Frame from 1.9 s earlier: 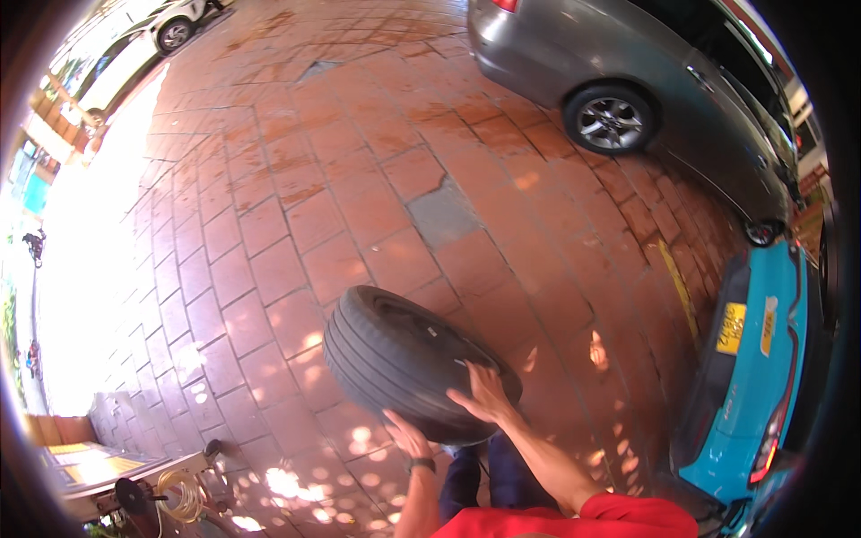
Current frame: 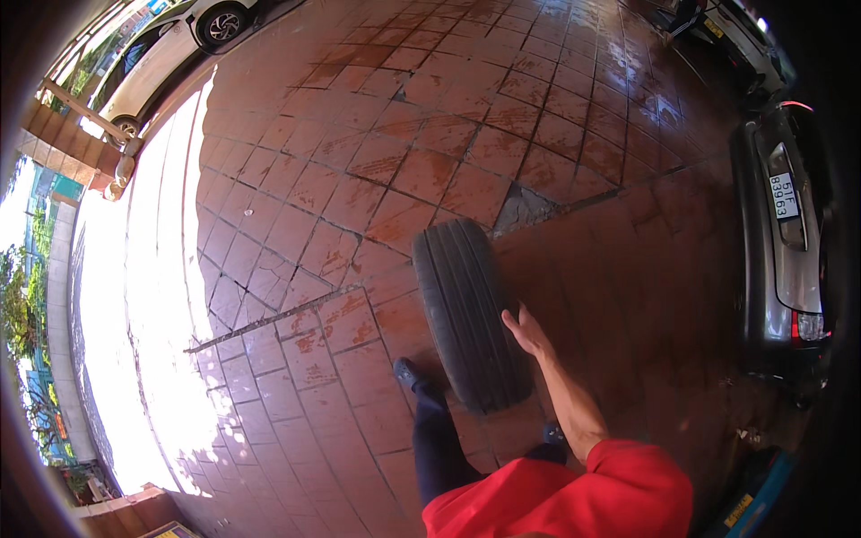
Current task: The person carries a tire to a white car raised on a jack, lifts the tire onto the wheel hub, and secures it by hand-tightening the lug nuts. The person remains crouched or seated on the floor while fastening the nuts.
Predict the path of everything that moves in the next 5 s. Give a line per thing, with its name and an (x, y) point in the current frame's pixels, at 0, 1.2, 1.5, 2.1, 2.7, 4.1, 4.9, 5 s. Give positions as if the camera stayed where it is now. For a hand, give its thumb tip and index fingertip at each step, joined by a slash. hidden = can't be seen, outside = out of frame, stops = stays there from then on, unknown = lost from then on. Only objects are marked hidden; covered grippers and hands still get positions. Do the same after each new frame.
black tire on steel rim: (471, 316) (370, 38) (373, 12) outside outside outside stops
left hand: (377, 517)/(385, 523) (253, 52)/(253, 58) (252, 46)/(253, 50) (263, 24)/(261, 28) outside outside outside outside
right hand: (506, 310)/(513, 296) (382, 26)/(396, 40) outside/(399, 8) outside outside outside stops

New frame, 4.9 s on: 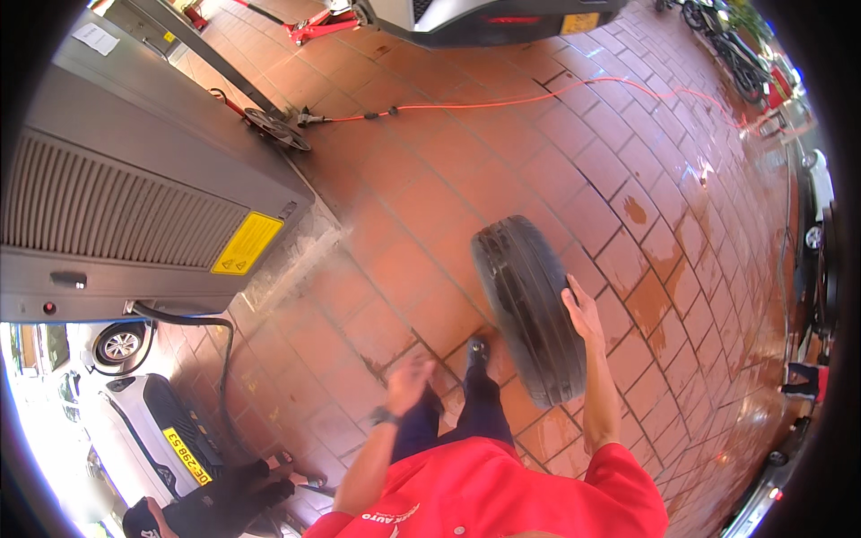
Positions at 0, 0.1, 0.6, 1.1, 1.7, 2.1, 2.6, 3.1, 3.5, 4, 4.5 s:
black tire on steel rim: (530, 309) (516, 278) (421, 168) (361, 98) (319, 53) (303, 44) (293, 44) (299, 47) (301, 34) (303, 44) (291, 53)
left hand: (429, 368)/(419, 357) (469, 319)/(448, 306) (398, 175)/(378, 182) (343, 90)/(332, 113) (297, 41)/(292, 58) (276, 25)/(268, 38) (258, 40)/(259, 46) (258, 84)/(254, 93) (261, 35)/(262, 44) (267, 43)/(272, 58) (257, 48)/(266, 60)
right hand: (570, 295)/(577, 285) (567, 270)/(570, 278) (460, 134)/(473, 154) (392, 64)/(406, 77) (319, 27)/(339, 29) (310, 27)/(331, 26) (294, 19)/(319, 18) (293, 4)/(311, 2) (301, 4)/(315, 3) (316, 18)/(324, 34) (306, 31)/(305, 42)

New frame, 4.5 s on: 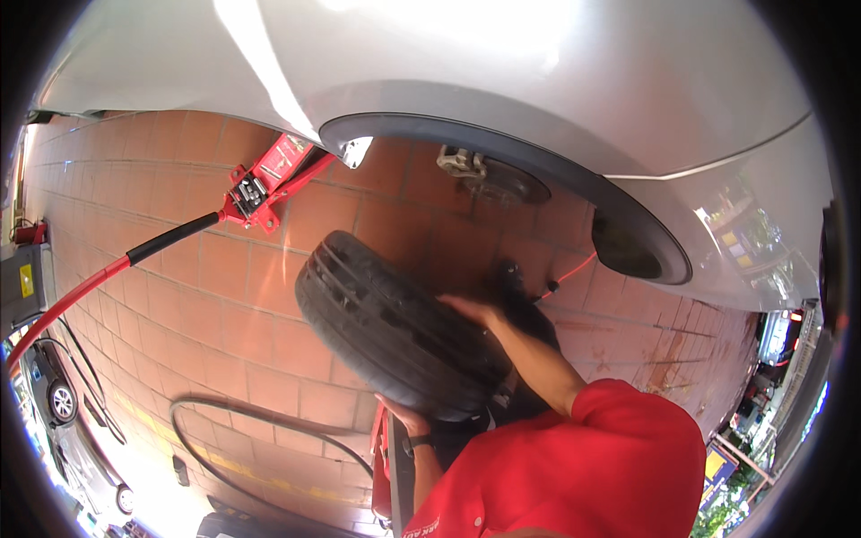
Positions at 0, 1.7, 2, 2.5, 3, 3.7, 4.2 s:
black tire on steel rim: (401, 327) (470, 219) (472, 207) (468, 195) (480, 206) (488, 218) (486, 218)
left hand: (371, 395)/(382, 377) (432, 269)/(457, 268) (419, 267)/(409, 265) (392, 221)/(345, 196) (422, 225)/(389, 187) (429, 257)/(402, 217) (357, 195)/(359, 180)
right hand: (436, 297)/(428, 305) (553, 269)/(584, 251) (503, 313)/(512, 298) (532, 277)/(514, 256) (558, 274)/(528, 246) (543, 296)/(516, 262) (546, 300)/(540, 258)

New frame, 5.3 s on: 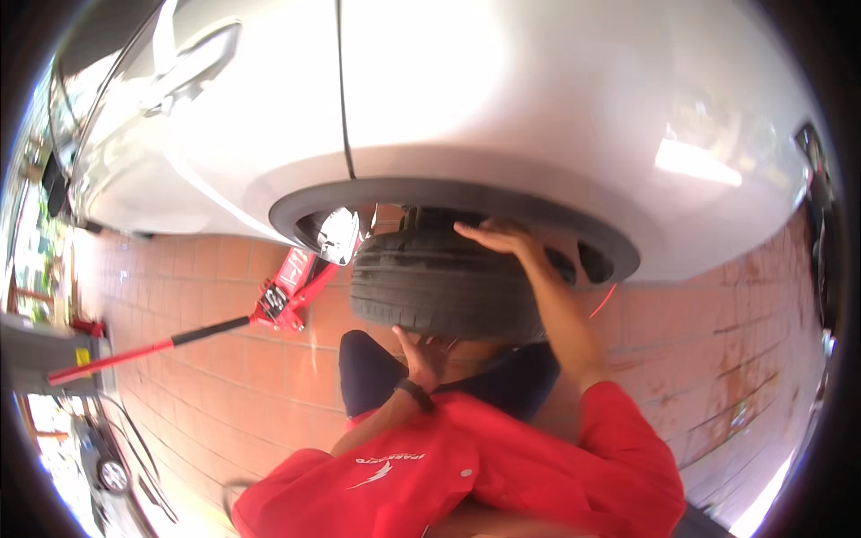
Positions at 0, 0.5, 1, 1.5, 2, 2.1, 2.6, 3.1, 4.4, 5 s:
black tire on steel rim: (451, 282) (452, 321) (445, 314) (442, 286) (431, 253) (430, 248) (456, 235) (462, 244) (466, 261) (472, 254)
left hand: (389, 328)/(427, 324) (408, 396)/(449, 381) (405, 370)/(457, 353) (404, 330)/(459, 315) (464, 277)/(453, 273) (464, 291)/(458, 275) (371, 293)/(380, 303) (361, 279)/(373, 264) (367, 271)/(380, 262) (381, 289)/(387, 280)
right hand: (457, 226)/(478, 222) (429, 288)/(461, 300) (453, 267)/(481, 270) (449, 231)/(473, 222) (454, 244)/(470, 195) (488, 256)/(501, 230) (508, 277)/(501, 275) (519, 270)/(499, 251) (481, 265)/(502, 220) (549, 277)/(538, 231)

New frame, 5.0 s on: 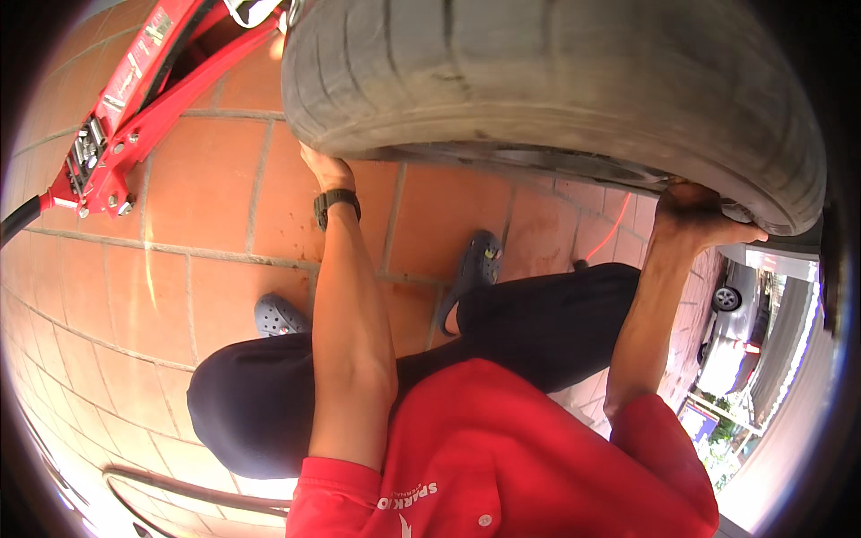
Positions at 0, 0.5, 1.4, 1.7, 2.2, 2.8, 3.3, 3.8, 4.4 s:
black tire on steel rim: (545, 108) (546, 96) (538, 90) (540, 91) (546, 64) (534, 60) (426, 40) (438, 47) (472, 55)
left hand: (295, 125)/(307, 112) (286, 100)/(306, 93) (319, 115)/(334, 116) (322, 102)/(336, 102) (271, 80)/(294, 79) (261, 21)/(291, 22) (302, 42)/(319, 54) (296, 33)/(317, 46) (263, 46)/(288, 58)
right hand: (765, 246)/(731, 153) (772, 201)/(706, 115) (776, 142)/(687, 93) (762, 129)/(678, 103) (755, 139)/(677, 127) (757, 157)/(686, 122) (746, 61)/(666, 59) unknown

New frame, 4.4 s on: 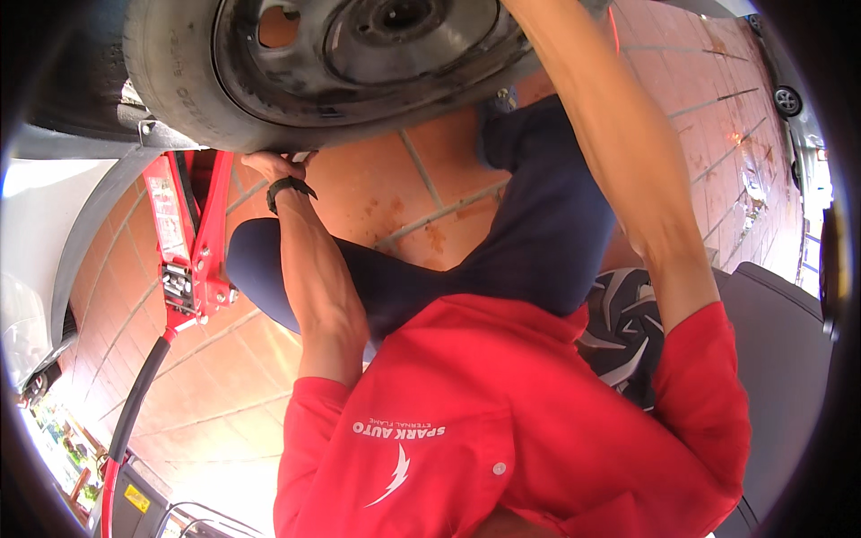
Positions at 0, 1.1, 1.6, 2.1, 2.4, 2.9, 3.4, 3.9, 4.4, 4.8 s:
black tire on steel rim: (357, 47) (335, 62) (328, 74) (313, 60) (320, 52) (318, 42) outside outside (327, 34) (331, 29)
left hand: (240, 144)/(265, 131) (269, 135)/(294, 126) (262, 144)/(284, 128) (263, 148)/(288, 126) (268, 145)/(294, 124) (273, 141)/(296, 122) unknown

